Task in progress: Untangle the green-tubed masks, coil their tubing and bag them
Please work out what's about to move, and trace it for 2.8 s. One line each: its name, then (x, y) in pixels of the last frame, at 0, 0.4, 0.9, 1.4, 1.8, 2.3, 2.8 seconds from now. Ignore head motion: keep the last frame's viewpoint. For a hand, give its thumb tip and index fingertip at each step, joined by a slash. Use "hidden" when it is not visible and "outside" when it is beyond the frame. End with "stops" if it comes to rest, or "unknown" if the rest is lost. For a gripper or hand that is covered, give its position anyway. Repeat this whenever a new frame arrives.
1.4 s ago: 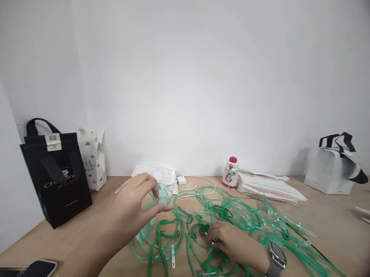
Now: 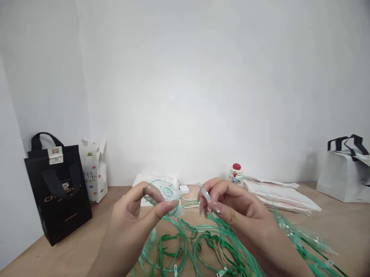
clear green oxygen mask: (165, 195) (155, 193) (181, 196) (184, 194) (188, 193) (189, 198) (190, 199)
metal nose clip strip: (206, 195) (193, 203) (201, 192) (187, 208) (187, 209) (186, 218) (186, 221)
left hand: (171, 197)/(160, 204) (162, 203)/(152, 201) (167, 191)/(180, 190) (170, 196)/(181, 188) (178, 205)/(187, 193) (175, 213)/(191, 203) (182, 219)/(198, 205)
right hand: (212, 198)/(214, 205) (199, 208)/(199, 214) (206, 192)/(205, 196) (194, 211)/(197, 223) (194, 214)/(198, 226) (195, 225)/(200, 236) (194, 221)/(199, 235)

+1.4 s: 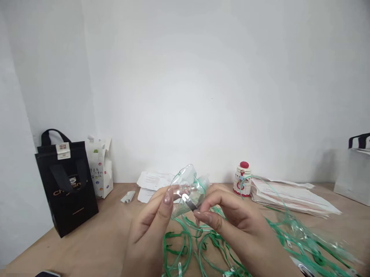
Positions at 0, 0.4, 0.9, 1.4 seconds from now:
clear green oxygen mask: (188, 189) (192, 188) (193, 194) (195, 195)
metal nose clip strip: (191, 204) (191, 206) (190, 215) (191, 217)
left hand: (173, 191)/(185, 183) (182, 201)/(192, 188) (178, 209)/(195, 199) (186, 215)/(204, 200)
right hand: (199, 208)/(203, 221) (198, 211)/(203, 223) (200, 223)/(206, 235) (199, 219)/(204, 233)

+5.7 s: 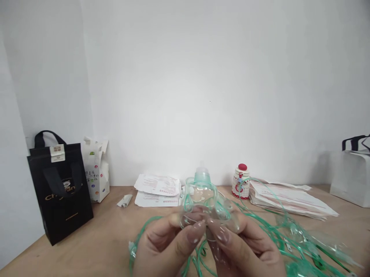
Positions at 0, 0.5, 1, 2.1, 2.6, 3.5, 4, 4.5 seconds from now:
clear green oxygen mask: hidden (183, 202) (188, 198) hidden hidden (180, 232) (189, 237) (193, 241)
metal nose clip strip: hidden (187, 231) (189, 230) hidden hidden hidden (197, 222) (196, 221)

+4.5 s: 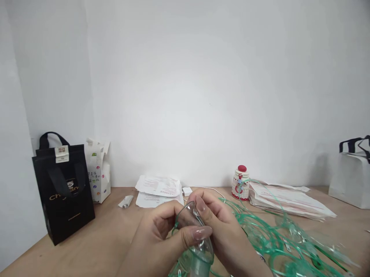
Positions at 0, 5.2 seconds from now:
right hand: (195, 195)/(190, 208) (203, 205)/(200, 229)

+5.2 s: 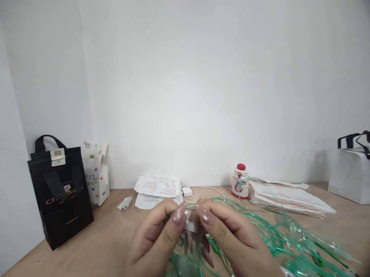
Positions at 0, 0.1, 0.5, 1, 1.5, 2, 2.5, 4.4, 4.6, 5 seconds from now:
clear green oxygen mask: (190, 242) (180, 239) (179, 236) (195, 231) (150, 197) (142, 194) (142, 195) (165, 196) (172, 199) (186, 217)
metal nose clip strip: (193, 226) (183, 222) (179, 218) (196, 208) (142, 190) (134, 186) (134, 188) hidden hidden hidden
green elastic strap: hidden hidden hidden hidden (171, 253) (170, 251) (183, 237) hidden hidden (196, 242)
right hand: (197, 206)/(195, 230) (200, 201)/(192, 224) (196, 208)/(189, 225) (204, 193)/(200, 213) (192, 193)/(196, 199) (190, 241)/(182, 241) (194, 190)/(190, 187) unknown

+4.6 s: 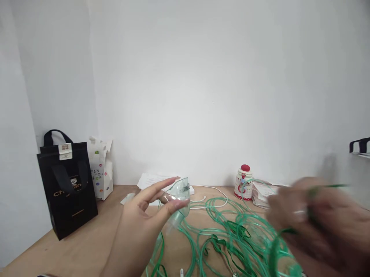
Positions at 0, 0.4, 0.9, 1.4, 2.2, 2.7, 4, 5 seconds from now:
clear green oxygen mask: (177, 197) (192, 215) (193, 216) (197, 213) (190, 214) (184, 213) (191, 209) (140, 190)
green elastic strap: hidden (208, 241) (208, 247) (215, 250) (199, 228) (189, 213) (189, 219) (197, 202)
left hand: (182, 198)/(175, 183) (185, 218)/(194, 198) (182, 219)/(196, 199) (186, 223)/(199, 199) (182, 213)/(183, 234) (175, 203)/(177, 219) (169, 204)/(181, 202) (155, 187)/(147, 184)
right hand: (271, 196)/(266, 213) (197, 204)/(217, 226) (195, 213)/(206, 233) (197, 212)/(202, 230) (183, 235)/(197, 229) (187, 213)/(200, 231) (174, 219)/(192, 235) (203, 195)/(199, 193)

